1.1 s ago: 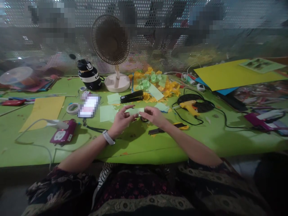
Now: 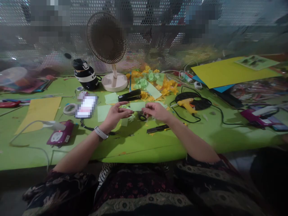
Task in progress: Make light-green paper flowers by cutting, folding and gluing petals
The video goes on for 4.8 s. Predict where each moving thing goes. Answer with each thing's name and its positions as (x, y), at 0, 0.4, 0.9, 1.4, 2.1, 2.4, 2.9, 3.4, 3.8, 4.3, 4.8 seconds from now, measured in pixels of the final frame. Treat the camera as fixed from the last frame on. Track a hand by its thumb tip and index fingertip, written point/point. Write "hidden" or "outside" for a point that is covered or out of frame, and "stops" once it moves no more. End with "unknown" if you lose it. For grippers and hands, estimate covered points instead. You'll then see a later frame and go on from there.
light-green paper piece: (137, 107) (136, 108) (135, 108) (134, 112) (134, 114) (135, 113) (135, 113) (136, 113) (136, 113) (139, 117) (135, 119)
left hand: (132, 110)/(128, 103) (135, 113)/(131, 104) (133, 111)/(130, 104) (131, 116)/(132, 107) (133, 114)/(131, 116) (135, 114)/(135, 116) (137, 115)/(139, 117) (137, 115)/(140, 118) (137, 115)/(139, 119) (137, 117)/(138, 121) (141, 123)/(140, 127)
right hand: (139, 110)/(145, 112) (137, 114)/(140, 114) (140, 113)/(142, 113) (143, 113)/(136, 113) (139, 117)/(135, 118) (138, 113)/(138, 114) (136, 112)/(140, 114) (136, 113)/(139, 114) (136, 113)/(141, 113) (137, 112)/(144, 118) (136, 117)/(142, 121)

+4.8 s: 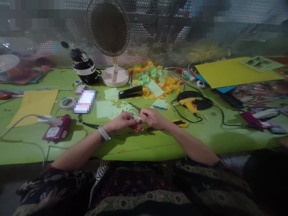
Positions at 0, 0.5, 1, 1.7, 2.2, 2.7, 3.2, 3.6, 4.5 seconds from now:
light-green paper piece: (137, 117) (135, 115) (136, 110) (130, 103) (129, 103) (131, 101) (133, 95) (135, 97) (136, 99)
black-handled scissors: (136, 108) (136, 108) (136, 108) (145, 111) (147, 110) (149, 105) (151, 102) (147, 106) (149, 107)
left hand: (142, 121)/(141, 125) (141, 119)/(140, 123) (137, 110)/(133, 113) (133, 105)/(126, 106) (133, 105)/(128, 108) (135, 103)/(131, 106) (138, 96)/(131, 101) (138, 98)/(132, 103) (139, 101)/(134, 104)
right hand: (138, 115)/(143, 119) (136, 115)/(143, 119) (137, 110)/(142, 114) (149, 118)/(152, 116) (151, 117)/(153, 113) (150, 112)/(151, 110) (143, 107)/(149, 107) (142, 115)/(148, 114) (143, 115)/(150, 115)

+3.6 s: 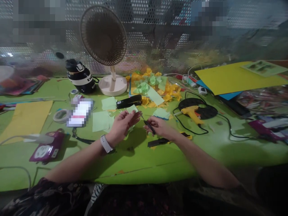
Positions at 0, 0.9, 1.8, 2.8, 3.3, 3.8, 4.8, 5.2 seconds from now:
light-green paper piece: (132, 109) (133, 111) (135, 113) (136, 115) (136, 115) (136, 117) stops
left hand: (136, 111)/(130, 116) (137, 113)/(132, 117) (136, 112)/(134, 116) stops

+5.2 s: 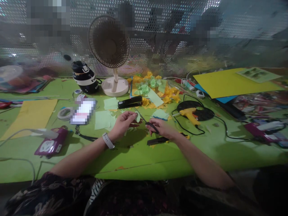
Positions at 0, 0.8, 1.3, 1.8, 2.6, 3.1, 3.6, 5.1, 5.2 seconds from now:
black-handled scissors: (147, 123) (147, 123) (147, 124) (147, 123) (146, 123) (147, 123) (147, 123) (147, 118) (149, 116)
right hand: (142, 128)/(150, 129) (142, 128)/(149, 129) (143, 129)/(151, 129) (142, 128)/(149, 129) (142, 128)/(150, 129) (142, 128)/(150, 129) (142, 127)/(150, 129) (144, 126)/(148, 113) (145, 124)/(149, 112)

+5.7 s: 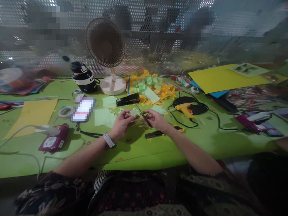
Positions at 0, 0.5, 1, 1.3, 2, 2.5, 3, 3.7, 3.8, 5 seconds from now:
light-green paper piece: (134, 112) (131, 111) (130, 110) (131, 111) (131, 111) (131, 111) (131, 111) (129, 110) (128, 110) (134, 112)
black-handled scissors: (144, 117) (143, 118) (143, 118) (143, 118) (143, 119) (142, 119) (143, 119) (144, 115) (144, 115) (136, 111)
left hand: (138, 115)/(131, 113) (135, 112)/(130, 110) (132, 111)/(126, 113) (133, 111)/(127, 114) (133, 112)/(128, 115) (134, 112)/(128, 116) (133, 112)/(128, 116) (125, 104)/(125, 111) (124, 105)/(124, 111) (134, 114)/(129, 112)
right hand: (139, 122)/(142, 115) (140, 125)/(143, 119) (140, 124)/(143, 120) (139, 124)/(142, 121) (140, 125)/(141, 122) (140, 125)/(142, 122) (140, 125)/(142, 123) (142, 120)/(144, 116) (142, 119)/(144, 115) (137, 115)/(141, 117)

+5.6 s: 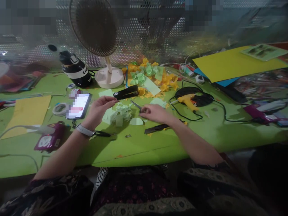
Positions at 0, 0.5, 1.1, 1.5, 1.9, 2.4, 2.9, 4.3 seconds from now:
light-green paper piece: (158, 103) (157, 102) (135, 113) (127, 116) (126, 114) (127, 115) (127, 114) (129, 114)
left hand: (116, 101)/(114, 99) (121, 106)/(120, 105) (131, 109)/(132, 108) (127, 110)/(128, 112) (127, 110)/(130, 112) (131, 117)/(132, 113) (132, 116)/(132, 113) (132, 117)/(132, 111)
right hand: (142, 113)/(143, 113) (156, 103)/(159, 98) (138, 109)/(136, 98) (136, 120)/(129, 112) (132, 116)/(136, 115) (132, 116)/(136, 116) (132, 115)/(137, 115) (131, 119)/(136, 119)

